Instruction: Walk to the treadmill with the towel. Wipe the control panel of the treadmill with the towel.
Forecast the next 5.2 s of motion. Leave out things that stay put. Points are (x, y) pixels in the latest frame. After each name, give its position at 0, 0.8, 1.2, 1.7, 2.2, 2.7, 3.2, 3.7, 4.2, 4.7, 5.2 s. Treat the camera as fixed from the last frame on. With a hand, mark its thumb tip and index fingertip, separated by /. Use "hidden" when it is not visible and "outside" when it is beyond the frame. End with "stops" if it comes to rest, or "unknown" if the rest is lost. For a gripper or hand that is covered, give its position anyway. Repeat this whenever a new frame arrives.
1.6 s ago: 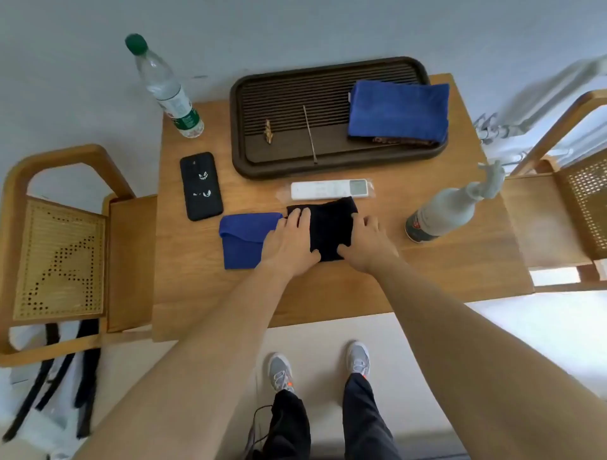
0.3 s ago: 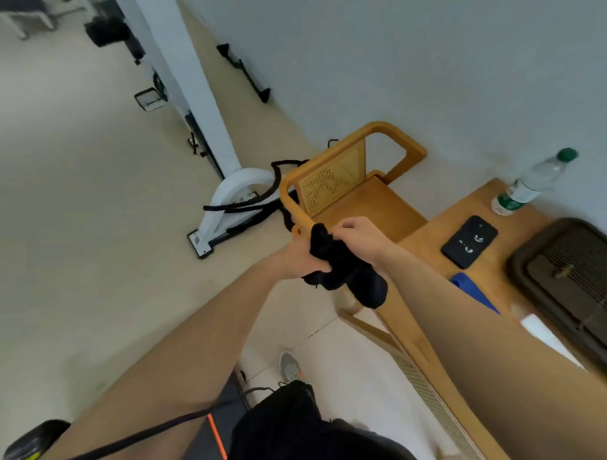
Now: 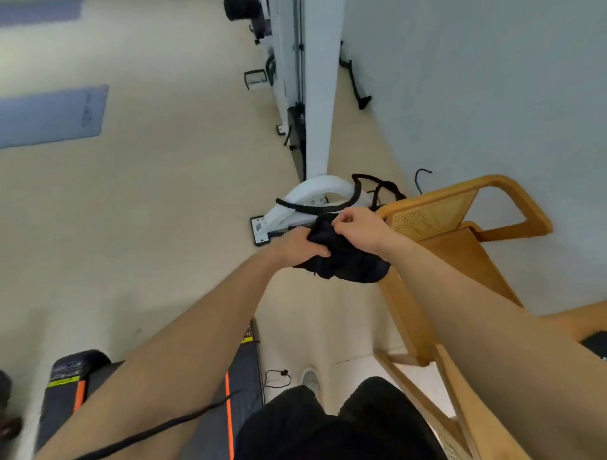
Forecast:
black towel: (343, 256) (132, 145) (1, 170) outside outside outside hidden hidden hidden hidden hidden
left hand: (326, 254)/(326, 253) (123, 148)/(130, 153) outside/(2, 179) outside outside outside unknown
right hand: (336, 226)/(335, 236) (127, 123)/(126, 113) outside outside outside outside unknown

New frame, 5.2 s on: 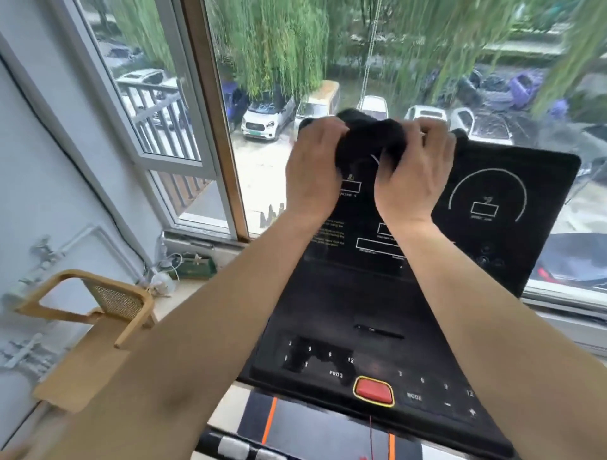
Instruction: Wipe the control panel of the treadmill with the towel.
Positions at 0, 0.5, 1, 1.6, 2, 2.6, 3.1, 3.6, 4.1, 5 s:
black towel: (370, 138) (342, 239) (346, 214) (398, 166) (380, 223) (402, 242) (480, 252) (481, 179) (336, 240) (325, 276)
left hand: (331, 151)/(339, 134) (327, 274)/(330, 243) (334, 232)/(336, 203) (380, 196)/(377, 162) (361, 250)/(363, 219) (382, 259)/(395, 233) (456, 270)/(465, 245) (453, 207)/(456, 177) (322, 262)/(322, 234) (301, 294)/(303, 278)
right hand: (395, 150)/(398, 128) (346, 284)/(345, 244) (349, 243)/(352, 208) (399, 200)/(406, 163) (391, 250)/(389, 217) (397, 281)/(411, 252) (466, 290)/(482, 254) (471, 212)/(488, 180) (335, 275)/(339, 245) (317, 305)/(319, 278)

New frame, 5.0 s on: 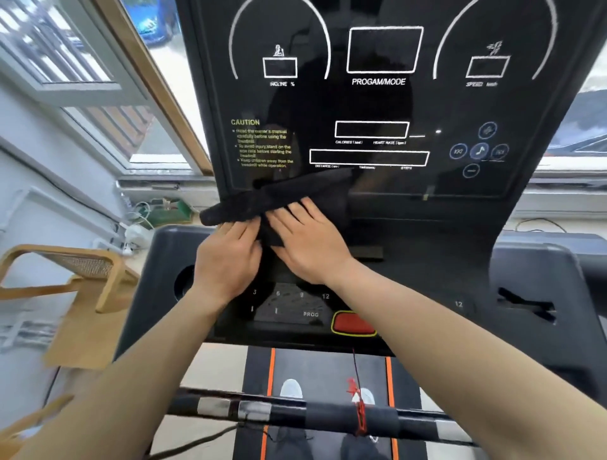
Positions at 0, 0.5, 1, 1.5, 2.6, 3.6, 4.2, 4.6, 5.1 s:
black towel: (280, 209) (392, 222) (311, 220) (436, 227) (268, 288) (300, 290) (416, 326) (464, 320) (412, 299)
left hand: (252, 237)/(253, 217) (372, 227)/(378, 217) (292, 218)/(299, 211) (410, 233)/(416, 223) (251, 313)/(248, 280) (297, 314)/(290, 283) (390, 361)/(387, 322) (443, 338)/(449, 303) (392, 315)/(391, 278)
right hand: (275, 247)/(274, 212) (409, 240)/(401, 213) (322, 234)/(319, 212) (457, 236)/(443, 217) (256, 311)/(274, 276) (299, 318)/(306, 281) (398, 357)/(409, 316) (454, 333)/(471, 303) (398, 304)/(402, 268)

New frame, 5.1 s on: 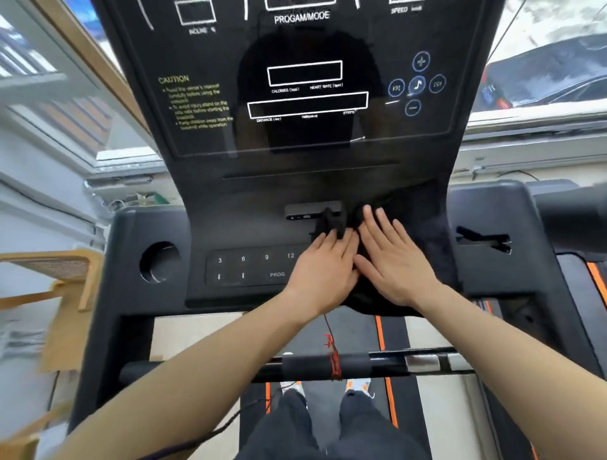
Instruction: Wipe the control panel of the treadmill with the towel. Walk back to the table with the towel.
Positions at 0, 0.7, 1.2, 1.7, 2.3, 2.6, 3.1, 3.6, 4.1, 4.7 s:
black towel: (372, 247) (410, 246) (285, 236) (296, 268) (379, 273) (287, 269) (285, 298) (319, 421) outside outside
left hand: (354, 265)/(351, 231) (389, 218)/(402, 187) (249, 244)/(248, 216) (256, 285)/(251, 257) (349, 292)/(353, 262) (245, 281)/(242, 258) (221, 314)/(225, 283) (246, 413)/(258, 387) outside outside
right hand: (357, 253)/(362, 219) (399, 232)/(420, 198) (263, 238)/(260, 199) (265, 281)/(260, 242) (359, 286)/(377, 257) (249, 270)/(258, 235) (262, 329)/(253, 290) (277, 439)/(301, 429) outside outside

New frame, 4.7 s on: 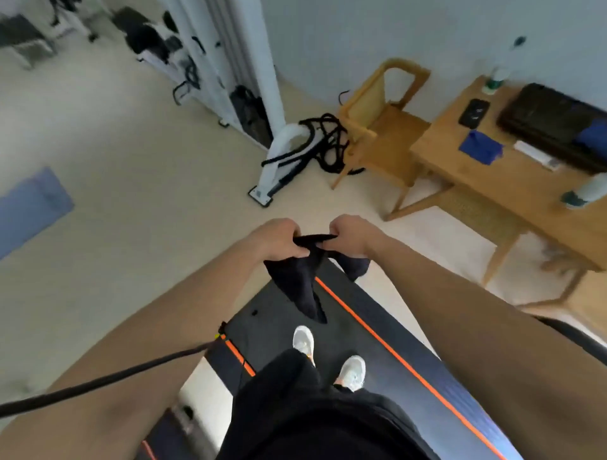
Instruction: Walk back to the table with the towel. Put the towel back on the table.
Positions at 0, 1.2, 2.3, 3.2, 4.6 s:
black towel: (309, 267) (178, 147) (340, 111) (456, 154) (514, 165)
left hand: (309, 252)/(299, 246) (165, 135)/(167, 136) (345, 84)/(345, 82) (462, 144)/(464, 154) (487, 171)/(491, 174)
right hand: (318, 246)/(339, 244) (193, 132)/(197, 133) (364, 124)/(356, 137) (474, 157)/(461, 165) (518, 189)/(512, 189)

